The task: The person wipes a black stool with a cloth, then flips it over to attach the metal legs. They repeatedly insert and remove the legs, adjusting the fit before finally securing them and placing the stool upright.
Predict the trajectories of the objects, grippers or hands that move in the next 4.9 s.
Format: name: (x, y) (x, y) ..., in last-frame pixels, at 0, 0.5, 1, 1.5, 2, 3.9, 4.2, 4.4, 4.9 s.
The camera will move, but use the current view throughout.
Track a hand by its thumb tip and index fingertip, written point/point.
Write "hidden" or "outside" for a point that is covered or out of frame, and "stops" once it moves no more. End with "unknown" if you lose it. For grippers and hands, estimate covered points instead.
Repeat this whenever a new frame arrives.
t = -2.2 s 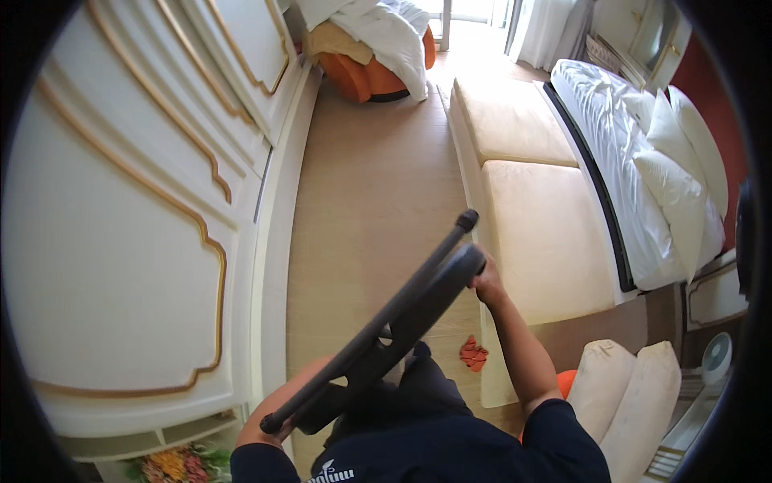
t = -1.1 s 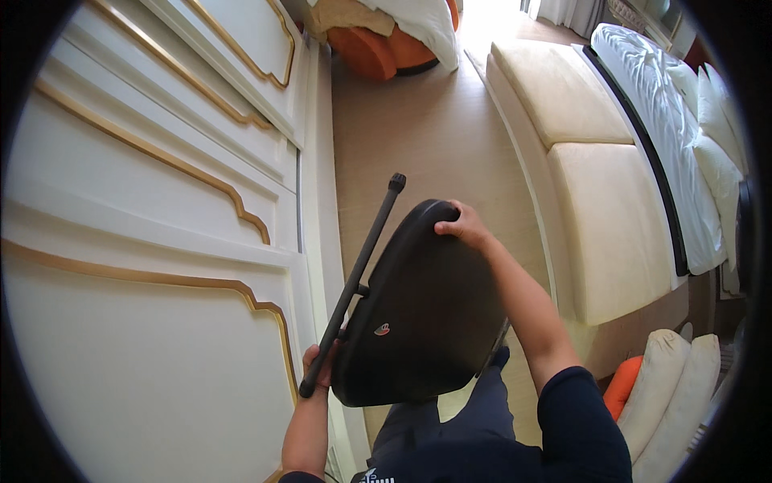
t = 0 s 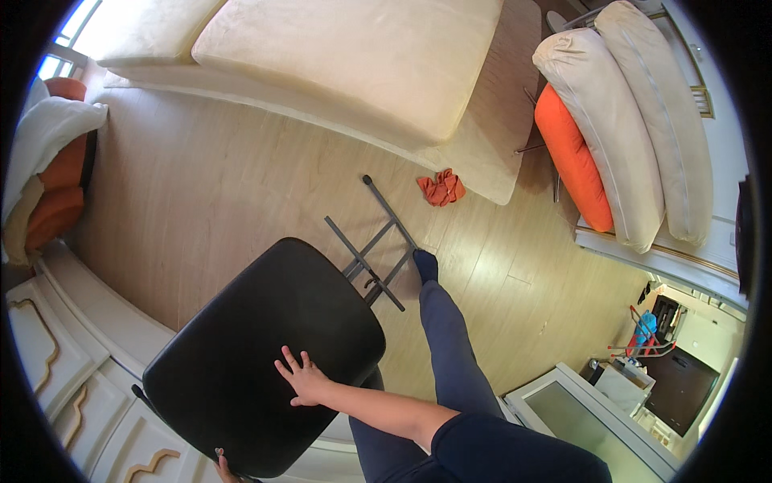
black folding table: (265, 357) (258, 365) (208, 464) (214, 461) (174, 467) hidden hidden hidden hidden
left hand: (222, 454)/(223, 449) (227, 458)/(213, 448) outside/(212, 477) outside/(205, 466) (298, 459)/(250, 422) unknown
right hand: (295, 401)/(279, 362) (334, 336)/(329, 293) (199, 458)/(168, 454) (192, 441)/(168, 440) (122, 459)/(110, 432) unknown

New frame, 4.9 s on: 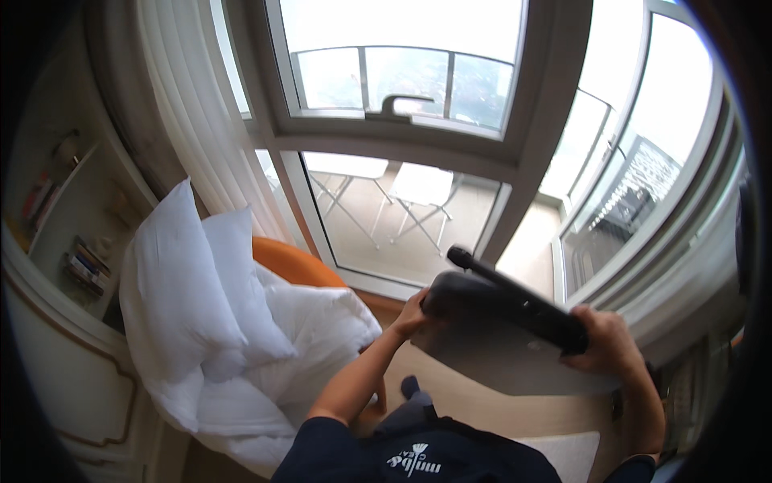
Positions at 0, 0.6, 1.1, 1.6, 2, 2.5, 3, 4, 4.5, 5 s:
black folding table: (513, 338) (397, 242) (326, 221) (290, 202) (272, 195) (250, 183) (248, 181) (245, 170) (201, 179) (188, 180)
white sheer curtain: (205, 127) (205, 127) (205, 127) (186, 133) (150, 160) (164, 125) (133, 170) (129, 209) (110, 203) (110, 213)
left hand: (443, 325)/(442, 293) (337, 250)/(335, 236) (275, 226)/(271, 218) (200, 173)/(208, 159) (176, 219)/(172, 222) (203, 139)/(201, 121) (170, 187)/(167, 188) (179, 191)/(180, 199) (183, 196)/(187, 200) (198, 216)/(193, 219)
right hand: (566, 358)/(574, 317) (431, 231)/(427, 208) (337, 204)/(331, 184) (305, 194)/(301, 179) (274, 187)/(270, 170) (286, 195)/(267, 179) (284, 187)/(274, 177) (267, 181)/(263, 169) (214, 181)/(208, 172) (188, 170)/(186, 160)

